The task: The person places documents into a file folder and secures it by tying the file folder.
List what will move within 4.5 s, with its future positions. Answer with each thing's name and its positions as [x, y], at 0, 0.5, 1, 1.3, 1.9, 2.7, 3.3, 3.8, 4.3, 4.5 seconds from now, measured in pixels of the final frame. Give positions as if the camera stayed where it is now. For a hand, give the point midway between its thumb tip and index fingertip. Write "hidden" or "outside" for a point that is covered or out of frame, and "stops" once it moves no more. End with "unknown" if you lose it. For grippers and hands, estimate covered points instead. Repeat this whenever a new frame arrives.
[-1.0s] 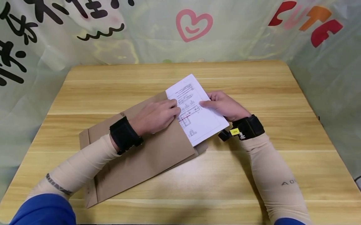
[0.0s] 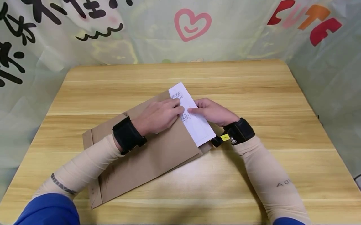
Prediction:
stack of technical drawings with red lines: [192, 116] [190, 121] [191, 123] [191, 127] [196, 135] [194, 129] [192, 129] [192, 129] [191, 128] [192, 125]
left hand: [185, 114] [187, 115] [188, 116] [188, 117] [191, 115] [189, 111] [184, 110] [179, 104] [175, 102] [173, 97]
right hand: [193, 112] [190, 116] [190, 118] [188, 120] [186, 120] [190, 117] [197, 113] [199, 116] [200, 122] [200, 117]

